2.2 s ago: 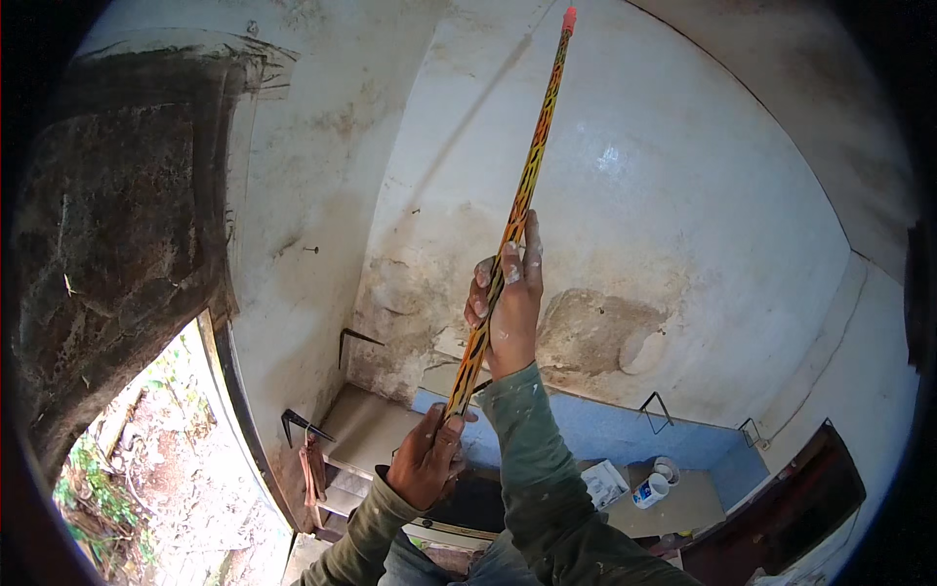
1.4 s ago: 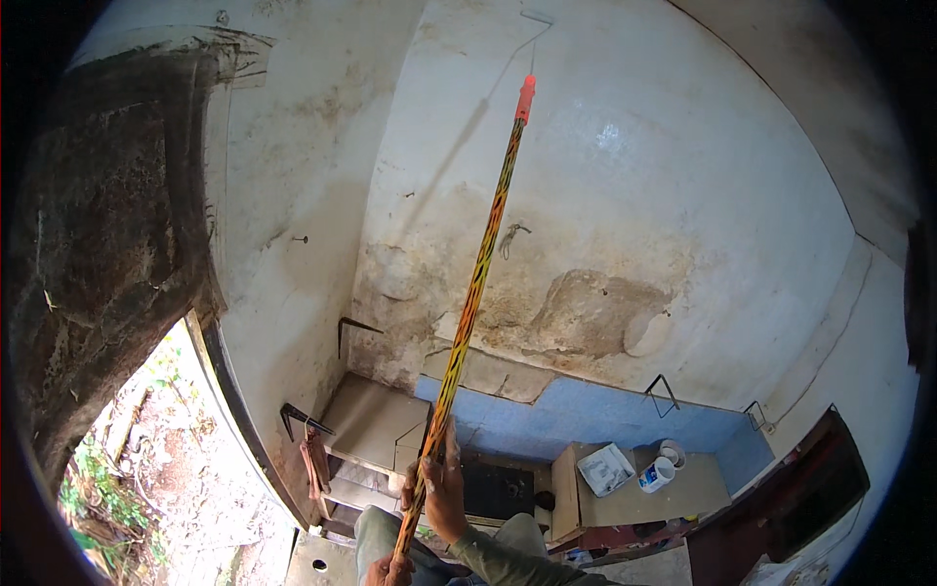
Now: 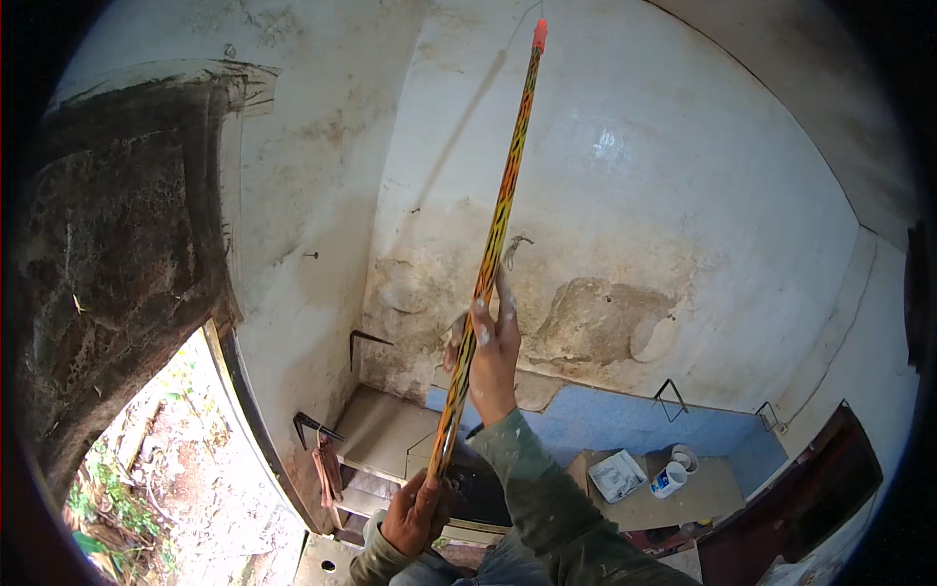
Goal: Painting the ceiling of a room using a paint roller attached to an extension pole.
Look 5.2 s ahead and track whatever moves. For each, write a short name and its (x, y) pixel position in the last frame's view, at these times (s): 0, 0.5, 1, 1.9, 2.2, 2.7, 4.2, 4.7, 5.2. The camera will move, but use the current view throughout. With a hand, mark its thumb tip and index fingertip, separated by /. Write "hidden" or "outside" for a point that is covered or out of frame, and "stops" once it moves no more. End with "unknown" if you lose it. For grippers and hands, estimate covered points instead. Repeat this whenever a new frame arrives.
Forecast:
paint roller on yellow-orange patterned extension pole: (493, 249) (500, 194) (471, 294) (513, 277) (538, 232) (561, 182) (522, 297) (559, 220) (559, 220)
left hand: (434, 477)/(452, 494) (436, 431)/(454, 455) (405, 551)/(419, 560) (449, 532)/(461, 544) (480, 475)/(488, 496) (507, 428)/(516, 447) (462, 548)/(471, 549) (504, 459)/(505, 480) (508, 455)/(508, 475)
right hand: (483, 304)/(498, 274) (495, 217)/(507, 195) (449, 383)/(453, 363) (497, 349)/(504, 330) (531, 257)/(532, 240) (553, 195)/(553, 182) (503, 386)/(506, 368) (551, 242)/(551, 228) (551, 242)/(547, 229)

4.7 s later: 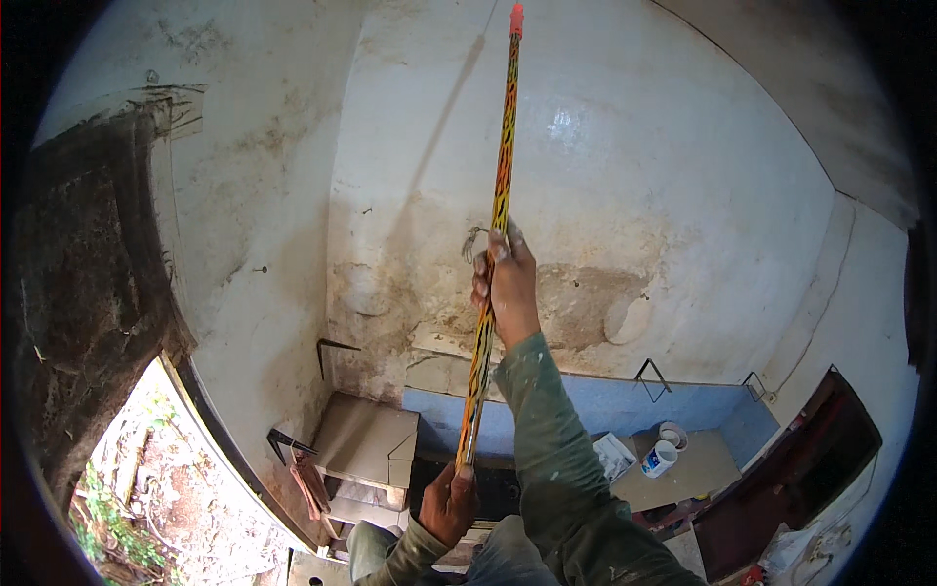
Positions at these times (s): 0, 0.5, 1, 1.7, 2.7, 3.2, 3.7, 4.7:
paint roller on yellow-orange patterned extension pole: (501, 208) (502, 208) (465, 312) (492, 299) (534, 219) (483, 314) (502, 322) (561, 226)
left hand: (464, 470)/(471, 490) (468, 465)/(473, 484) (429, 571)/(443, 573) (451, 566)/(458, 563) (507, 459)/(506, 469) (460, 567)/(449, 551) (454, 570)/(447, 555) (531, 457)/(532, 473)
right hand: (494, 233)/(497, 217) (496, 233)/(491, 218) (450, 414)/(445, 405) (476, 397)/(475, 380) (527, 244)/(519, 238) (466, 419)/(461, 422) (483, 432)/(474, 439) (556, 252)/(550, 244)

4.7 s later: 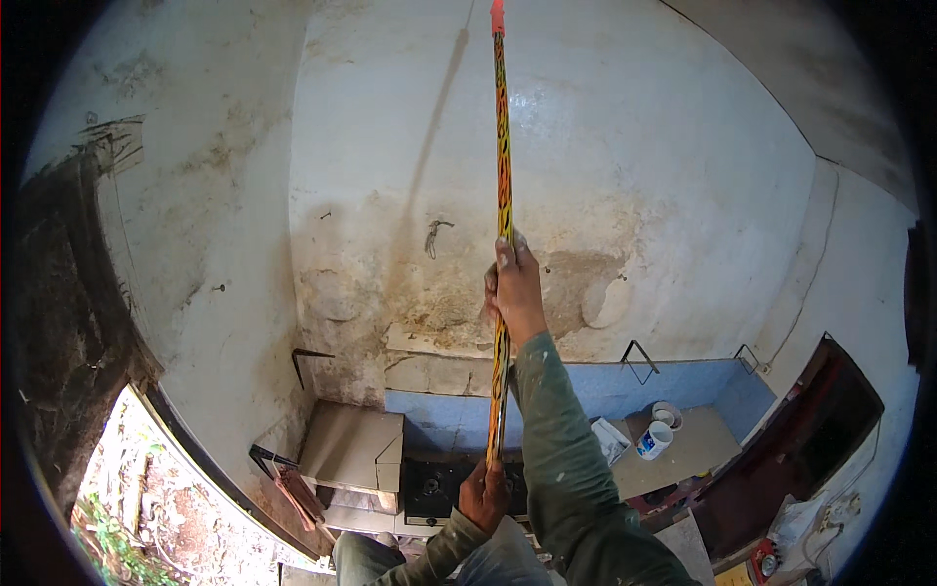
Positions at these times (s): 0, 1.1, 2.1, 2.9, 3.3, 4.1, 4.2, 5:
paint roller on yellow-orange patterned extension pole: (505, 212) (478, 311) (529, 265) (544, 248) (538, 245) (495, 299) (486, 313) (625, 345)
left hand: (495, 463)/(501, 479) (459, 566)/(463, 560) (513, 505)/(518, 520) (524, 490)/(530, 508) (522, 495)/(526, 512) (476, 559)/(480, 568) (472, 574)/(470, 579) (450, 583)/(454, 571)
right hand: (502, 242)/(497, 233) (475, 434)/(463, 433) (526, 321)/(519, 319) (541, 297)/(547, 281) (534, 296)/(532, 294) (484, 374)/(476, 363) (476, 401)/(467, 394) (610, 398)/(579, 393)

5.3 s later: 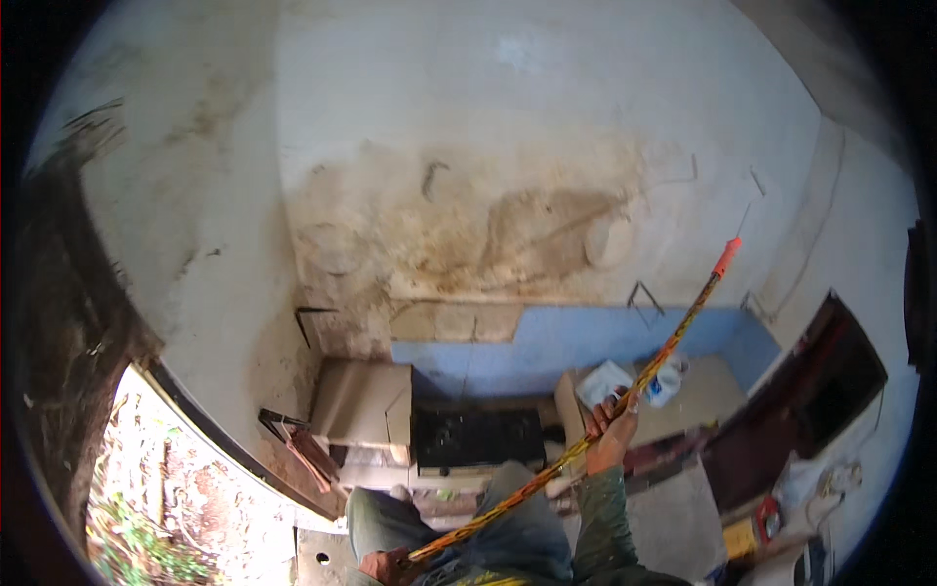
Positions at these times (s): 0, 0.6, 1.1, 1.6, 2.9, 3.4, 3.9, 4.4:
paint roller on yellow-orange patterned extension pole: (654, 365) (606, 464) (578, 446) (580, 438) (578, 440) (564, 450) (577, 447) (598, 450)
left hand: (424, 566)/(428, 555) outside (444, 570)/(454, 555) (491, 544)/(495, 525) (481, 551)/(484, 531) (434, 569)/(457, 546) (471, 563)/(469, 544) (454, 544)/(453, 524)
right hand: (638, 394)/(618, 396) (588, 483)/(575, 485) (556, 462)/(546, 462) (562, 450)/(552, 451) (561, 452)/(552, 457) (542, 464)/(535, 471) (561, 461)/(553, 467) (577, 471)/(562, 486)

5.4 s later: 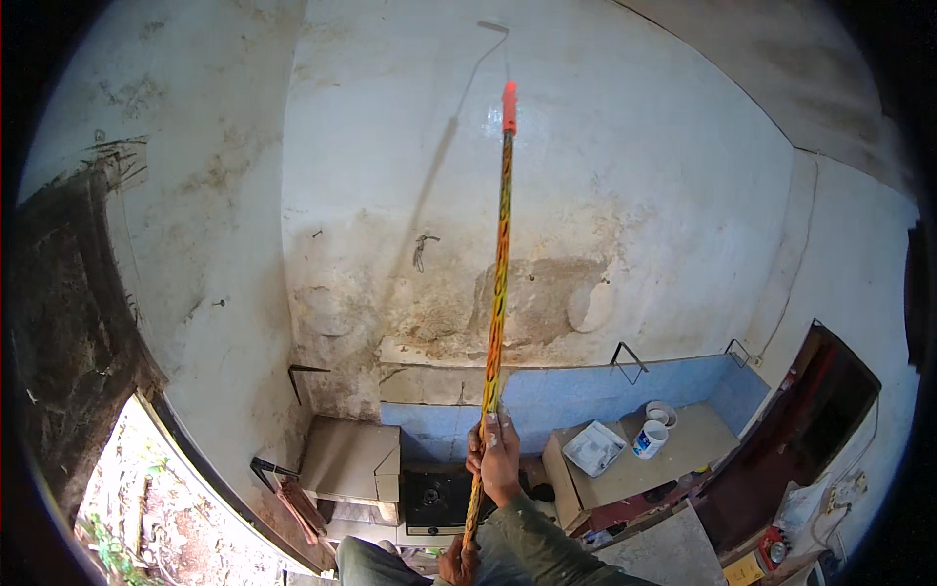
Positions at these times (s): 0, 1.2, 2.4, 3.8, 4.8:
paint roller on yellow-orange patterned extension pole: (498, 311) (515, 219) (476, 312) (487, 243) (491, 306)
left hand: (468, 548)/(467, 537) (517, 436)/(528, 447) (476, 541)/(485, 550) (485, 448)/(498, 474) (477, 532)/(491, 545)
right hand: (493, 416)/(484, 427) (519, 256)/(521, 237) (473, 428)/(471, 419) (484, 288)/(483, 277) (489, 410)/(481, 407)

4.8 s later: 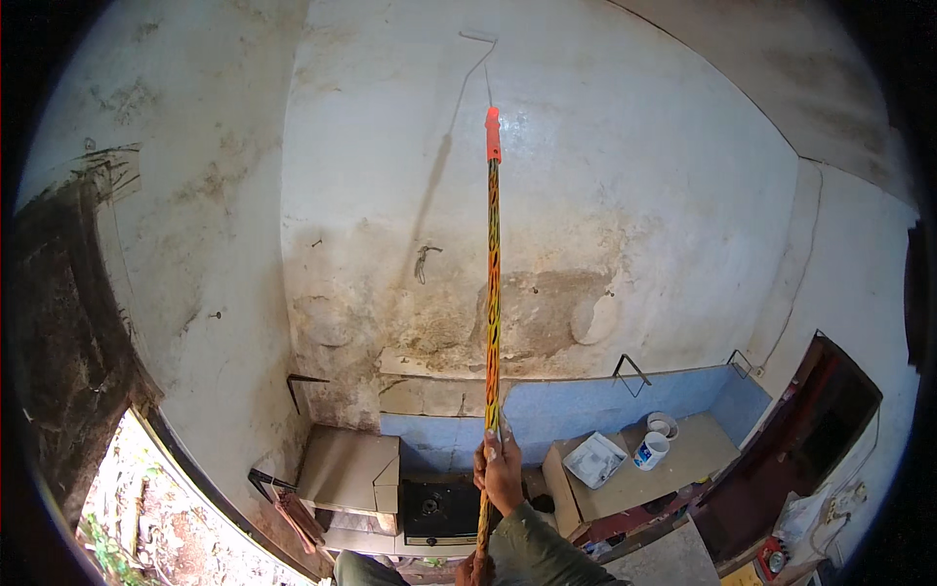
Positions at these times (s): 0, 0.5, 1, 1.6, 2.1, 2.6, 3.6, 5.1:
paint roller on yellow-orange patterned extension pole: (493, 325) (528, 230) (496, 299) (467, 313) (470, 213) (463, 249) (482, 306) (426, 342)
left hand: (476, 552)/(491, 563) (518, 444)/(532, 470) (478, 518)/(490, 537) (464, 548)/(469, 552) (461, 433)/(476, 455) (455, 472)/(467, 487) (472, 536)/(475, 546) (402, 580)/outside
right hand: (491, 433)/(482, 430) (525, 260)/(526, 248) (490, 386)/(487, 398) (465, 409)/(459, 416) (470, 238)/(471, 223) (459, 285)/(455, 278) (481, 388)/(475, 399) (413, 454)/(407, 428)

